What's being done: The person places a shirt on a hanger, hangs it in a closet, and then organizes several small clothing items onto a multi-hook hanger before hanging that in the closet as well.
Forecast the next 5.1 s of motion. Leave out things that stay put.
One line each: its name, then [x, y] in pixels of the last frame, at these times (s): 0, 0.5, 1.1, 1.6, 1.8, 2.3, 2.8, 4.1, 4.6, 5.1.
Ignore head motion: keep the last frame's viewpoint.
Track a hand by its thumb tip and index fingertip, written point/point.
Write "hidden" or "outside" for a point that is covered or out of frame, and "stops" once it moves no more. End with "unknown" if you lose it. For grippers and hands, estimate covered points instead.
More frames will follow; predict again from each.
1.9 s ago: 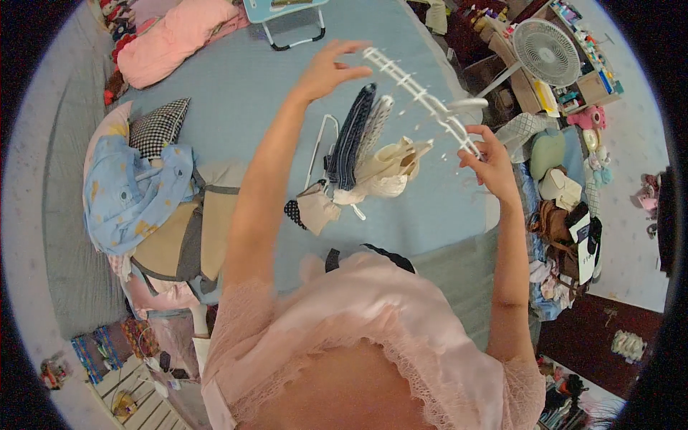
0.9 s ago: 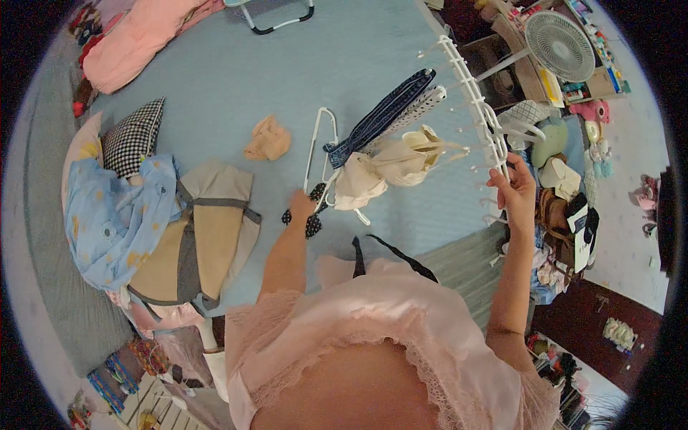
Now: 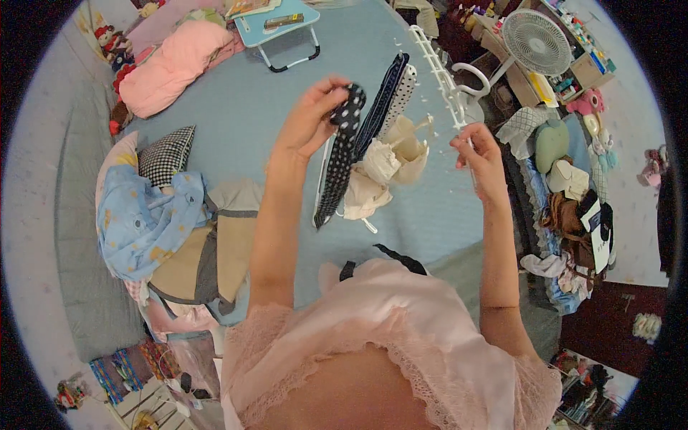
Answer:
white multi-hook hanger with hanging garments: [449, 91] [455, 76] [465, 98] [472, 107] [465, 110] [443, 120] [427, 132] [453, 128] [473, 126] [486, 135]
black polka-dot scarf: [342, 145] [484, 161] [467, 165] [406, 277] [407, 160] [443, 168] [407, 152] [431, 164] [407, 159] [425, 150]
left hand: [341, 93]/[349, 83] [442, 138]/[423, 98] [425, 218]/[431, 199] [321, 114]/[337, 114] [378, 127]/[387, 122] [414, 126]/[417, 140] [417, 149]/[408, 151] [421, 152]/[417, 145] [330, 218]/[325, 214] [330, 228]/[321, 221]
right hand: [457, 143]/[462, 136] [436, 138]/[435, 134] [452, 150]/[453, 152] [481, 160]/[476, 171] [481, 170]/[476, 180] [460, 191]/[460, 196] [449, 199]/[454, 203] [476, 190]/[478, 199] [489, 186]/[491, 197] [493, 184]/[494, 193]

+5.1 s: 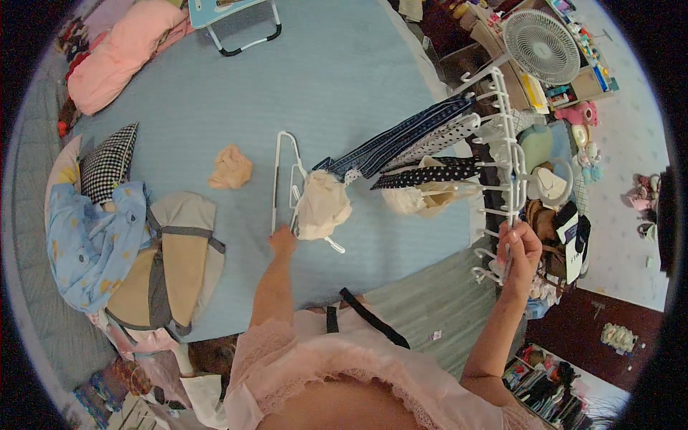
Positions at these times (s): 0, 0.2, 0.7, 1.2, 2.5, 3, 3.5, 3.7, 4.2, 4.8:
white multi-hook hanger with hanging garments: [512, 170] [525, 163] [564, 173] [565, 175] [557, 188] [547, 191] [551, 210] [544, 229] [527, 277] [542, 356]
black polka-dot scarf: [430, 174] [434, 167] [468, 165] [471, 169] [470, 172] [480, 173] [491, 206] [473, 241] [447, 300] [492, 363]
bunch of white plastic hangers: [288, 183] [283, 178] [291, 176] [355, 161] [365, 162] [344, 164] [351, 146] stops
beige bra: [323, 204] [313, 193] [313, 191] [371, 187] [378, 181] [362, 177] [389, 187] stops
small peach garment: [230, 168] [230, 168] [230, 168] [230, 168] [349, 184] [339, 184] stops
left hand: [294, 236]/[284, 228] [287, 227]/[283, 218] [307, 225]/[300, 209] [366, 222]/[360, 204] [356, 217]/[353, 206] [365, 222]/[361, 214] [405, 171]/[405, 166] [471, 154]/[464, 116] [517, 178]/[509, 161] [558, 353]/[558, 349]
right hand: [513, 234]/[509, 242] [523, 224]/[517, 230] [546, 243]/[539, 253] [552, 242]/[541, 254] [539, 245]/[530, 251] [532, 239]/[522, 241] [543, 262]/[541, 259] [533, 292]/[542, 274] [514, 344]/[524, 313] [528, 380]/[537, 361]

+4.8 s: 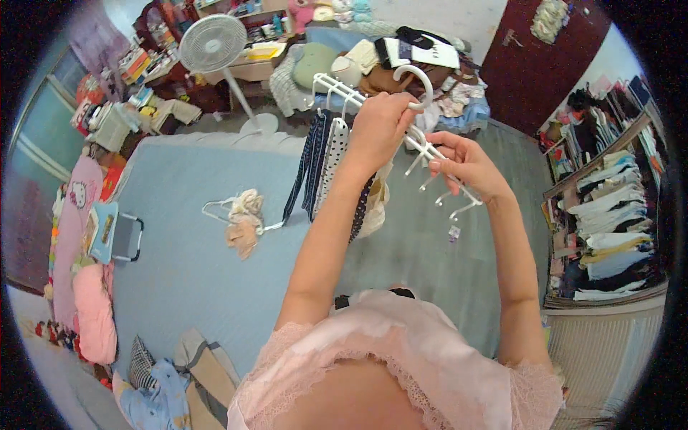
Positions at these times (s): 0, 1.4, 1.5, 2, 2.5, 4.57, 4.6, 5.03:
white multi-hook hanger with hanging garments: [409, 134] [610, 143] [614, 148] [622, 150] [623, 139] [634, 160] stops
black polka-dot scarf: [362, 206] hidden hidden [603, 155] hidden hidden hidden hidden
left hand: [413, 109]/[416, 108] [609, 148]/[604, 150] [612, 150]/[607, 153] [615, 150]/[613, 155] [619, 147]/[618, 151] [641, 167]/[641, 166] stops
right hand: [435, 164]/[424, 143] [594, 163]/[596, 166] [599, 166]/[601, 170] [617, 166]/[618, 167] [634, 169]/[636, 170] [637, 177]/[637, 178] stops

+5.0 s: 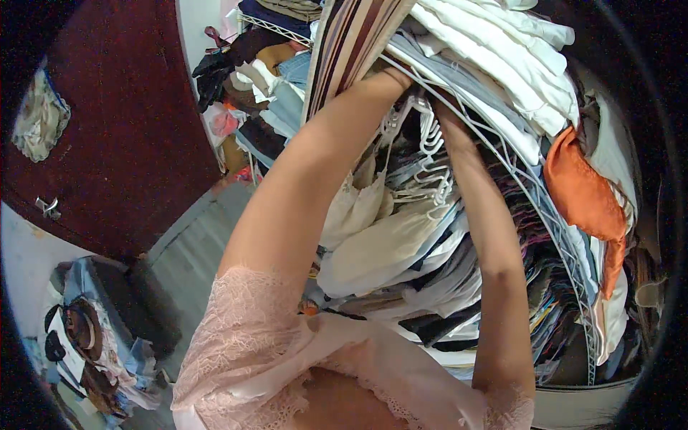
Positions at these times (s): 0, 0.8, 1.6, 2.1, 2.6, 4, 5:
white multi-hook hanger with hanging garments: [400, 118] [418, 134] [416, 124] [407, 126] [407, 126] hidden hidden
left hand: [438, 72]/[435, 64] [435, 92]/[434, 81] [434, 101]/[433, 89] [352, 170]/[341, 146] [354, 176]/[342, 179] outside outside
right hand: [437, 102]/[442, 98] [431, 99]/[440, 97] [422, 97]/[431, 91] [416, 122]/[412, 118] [417, 162]/[430, 178] outside outside

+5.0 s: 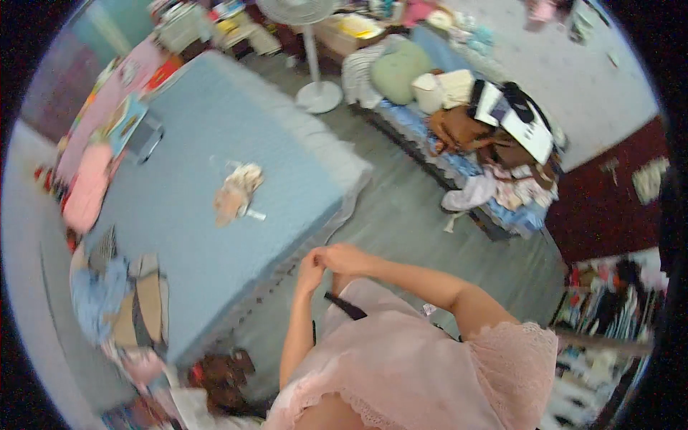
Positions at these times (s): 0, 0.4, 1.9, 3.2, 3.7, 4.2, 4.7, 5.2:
white shirt: hidden hidden [540, 208] [540, 208] [540, 208] [526, 184] [529, 185] [561, 198]
pink plastic hanger: hidden hidden hidden hidden hidden [529, 174] [535, 174] [561, 172]
brown and navy sun hats: [541, 163] [541, 163] [541, 163] [541, 163] [541, 163] [559, 147] [566, 145] [575, 153]
left hand: [325, 260]/[326, 252] [295, 224]/[299, 221] [475, 189]/[472, 188] [532, 170]/[531, 172] [539, 188]/[534, 197] [536, 144]/[537, 147] [541, 141]/[538, 148] [542, 182]/[531, 174]
right hand: [323, 261]/[316, 256] [294, 227]/[292, 222] [493, 207]/[496, 196] [543, 194]/[540, 194] [542, 193]/[540, 192] [547, 179]/[545, 182] [560, 198]/[556, 194] [609, 203]/[608, 197]

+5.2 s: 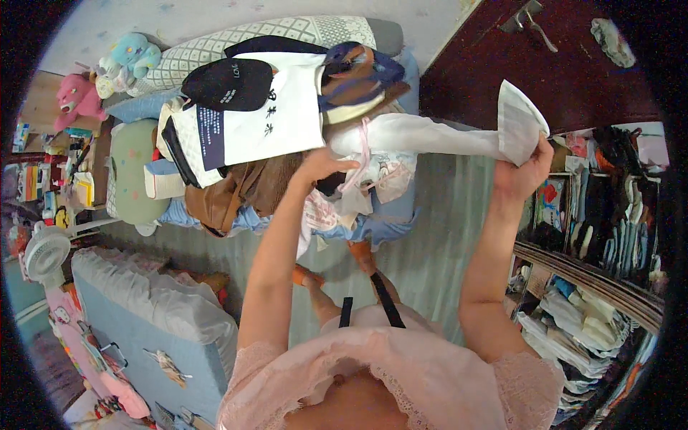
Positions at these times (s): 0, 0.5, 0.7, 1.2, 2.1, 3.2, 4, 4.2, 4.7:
white shirt: [425, 135] [378, 146] [358, 143] [415, 94] [119, 187] [310, 211] [227, 253] [243, 255] hidden
pink plastic hanger: [362, 150] [357, 148] [379, 149] [459, 180] [335, 58] [299, 118] stops
pink patterned garment: [371, 191] [371, 191] [371, 191] [371, 191] [371, 191] hidden [325, 208] [338, 202] [426, 179]
left hand: [354, 167]/[337, 151] [335, 112]/[347, 111] [356, 123]/[368, 116] [376, 142]/[368, 116] [53, 259]/[66, 233] [347, 235]/[328, 220] [192, 262]/[192, 247] [217, 251]/[219, 237] unknown
right hand: [543, 140]/[534, 122] [417, 145]/[444, 111] [356, 166]/[375, 116] [434, 47]/[410, 41] [381, 15]/[362, 24] [359, 216]/[356, 219] [388, 172]/[391, 171] [388, 171]/[390, 171] [461, 178]/[455, 175]

